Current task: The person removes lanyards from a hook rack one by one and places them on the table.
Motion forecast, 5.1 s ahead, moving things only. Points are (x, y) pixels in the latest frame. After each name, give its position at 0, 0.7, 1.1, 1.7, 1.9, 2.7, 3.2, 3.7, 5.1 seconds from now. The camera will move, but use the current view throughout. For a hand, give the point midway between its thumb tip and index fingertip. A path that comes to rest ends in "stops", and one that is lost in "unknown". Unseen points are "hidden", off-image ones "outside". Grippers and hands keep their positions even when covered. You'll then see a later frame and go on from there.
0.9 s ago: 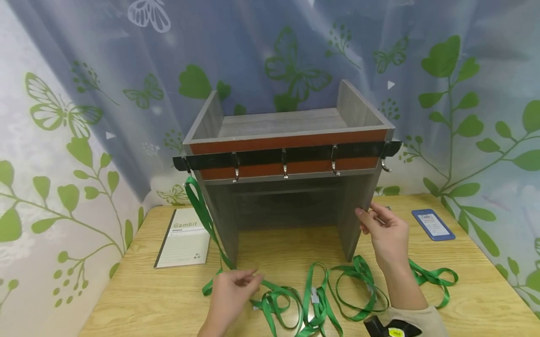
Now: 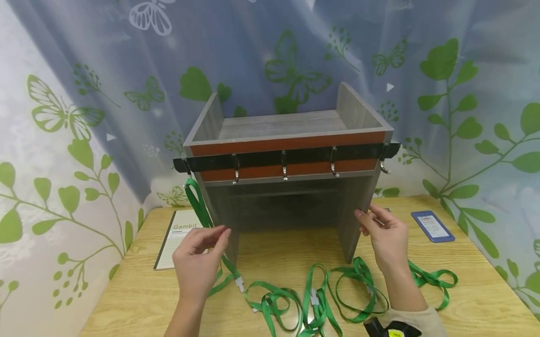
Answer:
green lanyard: (208, 223) (208, 223) (213, 233) (209, 231) (204, 229) (172, 238) (191, 272) (216, 296) hidden
left hand: (230, 227) (210, 218) (219, 229) (213, 229) (206, 221) (163, 196) (182, 239) (211, 265) unknown

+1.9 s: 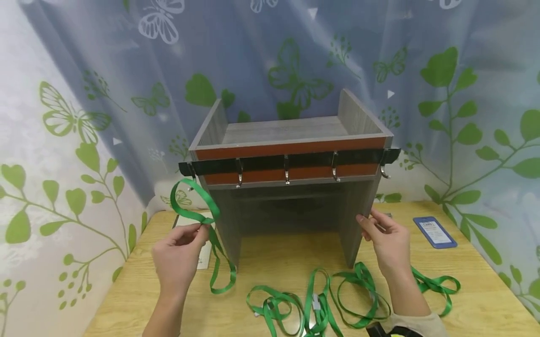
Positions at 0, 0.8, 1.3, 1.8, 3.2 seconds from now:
green lanyard: (210, 229) (183, 234) (197, 269) (220, 295) hidden
left hand: (210, 223) (168, 198) (186, 241) (213, 267) unknown

